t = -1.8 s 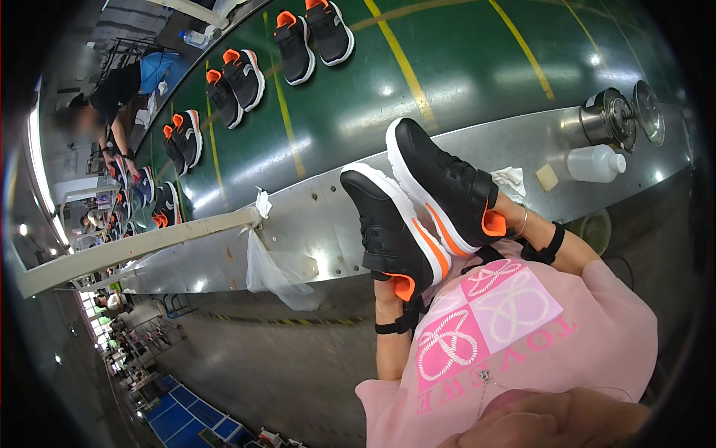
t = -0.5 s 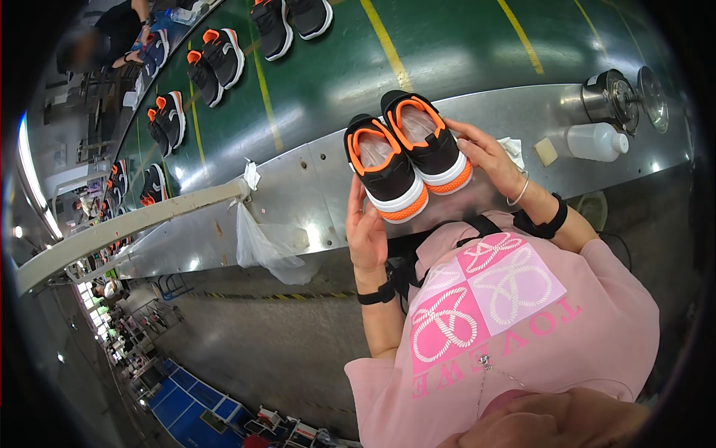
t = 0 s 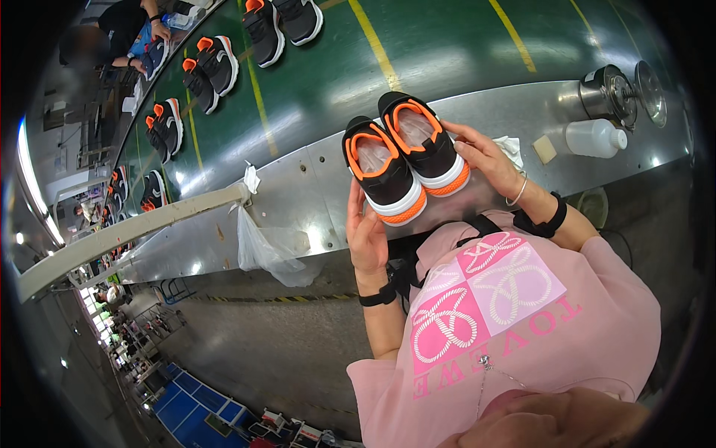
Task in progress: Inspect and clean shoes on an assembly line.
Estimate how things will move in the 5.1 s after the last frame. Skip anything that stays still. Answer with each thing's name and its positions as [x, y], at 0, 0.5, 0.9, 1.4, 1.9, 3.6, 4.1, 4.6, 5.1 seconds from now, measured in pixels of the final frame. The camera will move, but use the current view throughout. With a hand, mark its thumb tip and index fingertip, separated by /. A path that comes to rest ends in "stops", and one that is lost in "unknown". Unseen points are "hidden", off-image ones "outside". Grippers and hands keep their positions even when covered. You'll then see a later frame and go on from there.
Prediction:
black and orange sneaker: [380, 170] [380, 174] [371, 178] [362, 172] [354, 68] [340, 26] stops
black and orange sneaker: [424, 144] [422, 147] [415, 159] [414, 158] [414, 73] [380, 29] stops
black and orange sneaker: [218, 64] [218, 64] [218, 64] [218, 64] [218, 64] [205, 98] [329, 155] [386, 200] [387, 192]
black and orange sneaker: [199, 85] [199, 85] [199, 85] [199, 85] [199, 85] [184, 124] [312, 107] [411, 152] [413, 154]
left hand: [375, 209]/[357, 178] [374, 215]/[359, 183] [372, 218]/[362, 199] [421, 199]/[389, 169] [396, 106]/[374, 67] [220, 93]/[194, 92] [324, 174]/[332, 163] [390, 229]/[393, 206] [388, 213]/[359, 198]
right hand: [456, 144]/[442, 124] [456, 150]/[442, 127] [456, 178]/[439, 158] [458, 176]/[453, 172] [458, 172]/[455, 173] [431, 175]/[431, 172] [460, 171]/[458, 172] [462, 159]/[457, 154] [442, 162]/[427, 132]

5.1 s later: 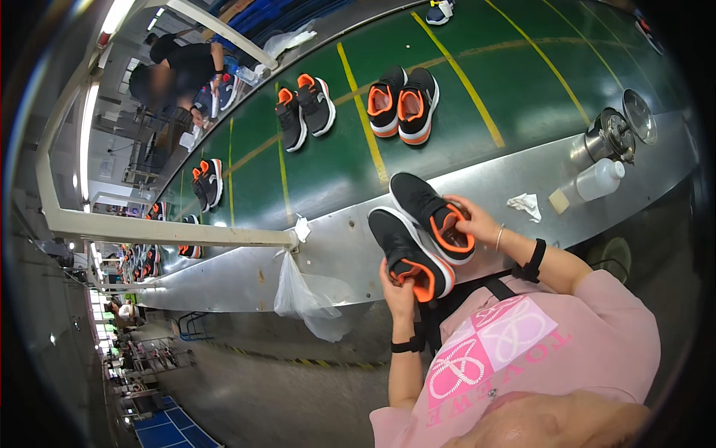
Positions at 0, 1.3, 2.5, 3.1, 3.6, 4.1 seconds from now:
black and orange sneaker: [409, 253] [421, 246] [411, 266] [396, 260] [398, 259] [408, 236]
black and orange sneaker: [432, 216] [456, 221] [467, 224] [464, 217] [462, 219] [444, 211]
left hand: [409, 274]/[384, 259] [418, 269]/[421, 254] [389, 290]/[391, 269] [404, 290]/[378, 271] [402, 289]/[376, 272] [424, 266]/[403, 245]
right hand: [459, 226]/[447, 199] [474, 230]/[465, 225] [494, 217]/[477, 211] [499, 231]/[489, 204] [499, 235]/[489, 210] [471, 239]/[461, 213]

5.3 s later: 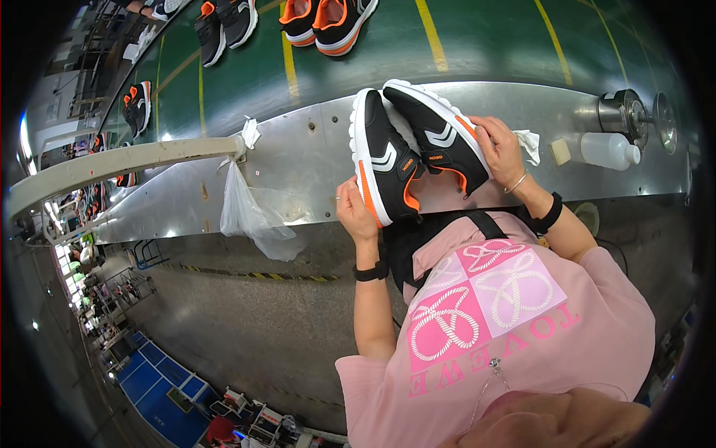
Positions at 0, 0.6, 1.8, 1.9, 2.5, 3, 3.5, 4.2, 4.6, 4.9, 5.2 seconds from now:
black and orange sneaker: [383, 159] [382, 158] [383, 160] [382, 160] [340, 160] stops
black and orange sneaker: [440, 136] [440, 136] [435, 132] [436, 132] [442, 160] [443, 171] [444, 169] [446, 165] stops
small white cloth: [528, 144] [528, 144] [528, 144] [528, 144] [528, 144] [528, 144] [509, 135] [460, 132] [447, 121] [437, 111] [459, 126]
left hand: [348, 184]/[357, 177] [348, 184]/[357, 178] [352, 183]/[356, 177] [350, 182]/[356, 177] [349, 173]/[331, 155] [446, 167]/[398, 135] unknown
right hand: [479, 128]/[472, 120] [478, 128]/[471, 120] [459, 162]/[455, 124] [459, 165]/[456, 125] [470, 154]/[456, 131] [490, 146]/[487, 129] [513, 138]/[512, 130] [461, 133]/[460, 127] [453, 122]/[452, 118] [445, 116]/[444, 111] [459, 127]/[460, 123]

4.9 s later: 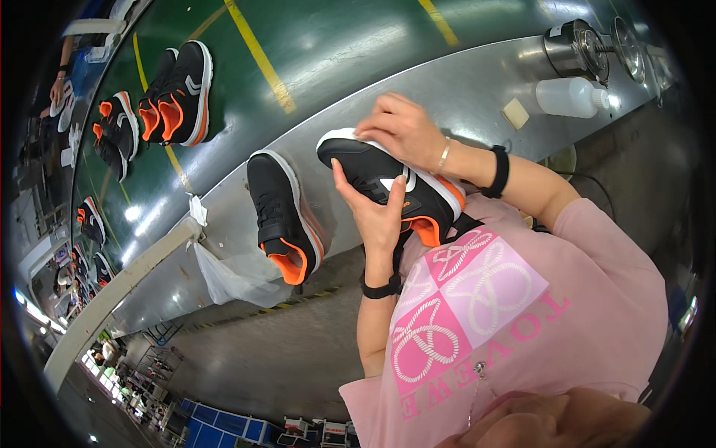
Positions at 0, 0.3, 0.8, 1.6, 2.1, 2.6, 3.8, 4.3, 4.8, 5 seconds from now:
black and orange sneaker: [393, 183] [394, 180] [395, 181] [394, 180] [393, 181] [388, 184] [378, 175] stops
small white cloth: [360, 136] [390, 143] [378, 134] [398, 140] [431, 160] [586, 117] [615, 106] [586, 108] [589, 112] [625, 96]
white plastic bottle: [571, 97] [571, 97] [571, 97] [571, 97] [571, 97] [571, 97] [568, 95] [564, 58] [555, 68] [561, 75]
left hand: [401, 179]/[337, 161] [401, 177]/[337, 159] [401, 176]/[337, 158] [399, 173]/[336, 156] [394, 171]/[333, 155] [387, 175]/[331, 158] [372, 171]/[322, 155] stops
right hand: [371, 136]/[369, 132] [392, 141]/[391, 137] [383, 137]/[378, 131] [388, 141]/[388, 136] [422, 154]/[421, 151] [560, 114]/[566, 108] [575, 89]/[591, 85] [584, 81]/[576, 72] [594, 87]/[582, 79] [606, 82]/[612, 80]

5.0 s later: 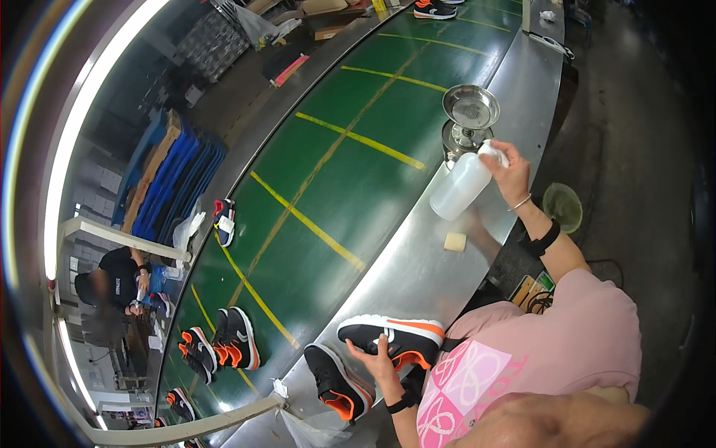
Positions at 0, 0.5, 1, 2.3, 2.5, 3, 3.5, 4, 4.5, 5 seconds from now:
small white cloth: [491, 152] [471, 167] [414, 238] [362, 315] [375, 312] [370, 314] [358, 326] [368, 325] [370, 343] [369, 340]
left hand: [383, 337]/[352, 337] [384, 334]/[350, 334] [388, 333]/[355, 337] [392, 330]/[354, 334] [394, 329]/[355, 333] [392, 331]/[353, 335] [392, 350]/[354, 352] [400, 333]/[351, 350] stops
right hand: [484, 154]/[490, 142] [468, 173]/[467, 160] [421, 236]/[413, 233] [365, 312]/[362, 312] [378, 310]/[376, 309] [374, 311]/[372, 312] [356, 325]/[356, 328] [357, 323]/[358, 325] [374, 341]/[372, 341] [372, 339]/[371, 340]

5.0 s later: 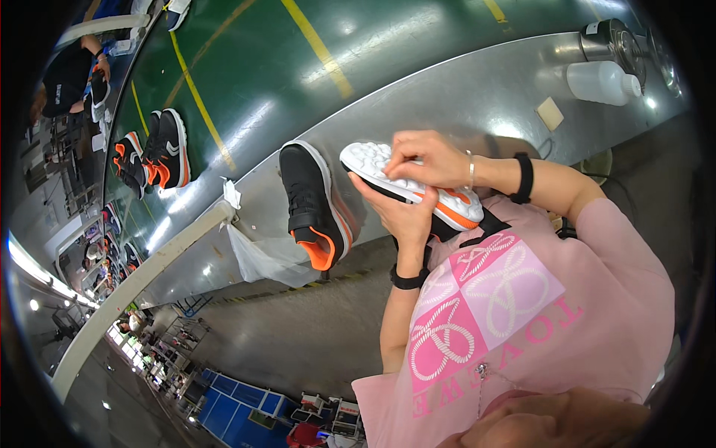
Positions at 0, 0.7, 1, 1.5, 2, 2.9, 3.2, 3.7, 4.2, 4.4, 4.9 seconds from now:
black and orange sneaker: [412, 188] [411, 189] [413, 187] [414, 188] [413, 184] [416, 185] [419, 182] [425, 174] [428, 171] [427, 173] [414, 178]
small white cloth: [388, 175] [380, 173] [365, 168] [367, 171] [437, 168] [430, 167] [434, 157] [433, 146] [385, 125] [369, 123] [462, 126]
left hand: [431, 182]/[350, 173] [431, 181]/[350, 172] [430, 179]/[351, 171] [430, 179]/[350, 169] [430, 173]/[349, 167] [443, 191]/[356, 159] [450, 184]/[358, 152] [454, 190]/[369, 145] [456, 182]/[373, 139] [454, 182]/[372, 140] [441, 183]/[359, 150]
right hand: [395, 175]/[391, 174] [390, 174]/[386, 171] [377, 170]/[374, 167] [378, 170]/[376, 167] [419, 153]/[412, 154] [437, 165]/[433, 162] [442, 155]/[438, 153] [446, 152]/[438, 142] [393, 124]/[391, 120] [377, 119]/[377, 117] [472, 116]/[466, 111]

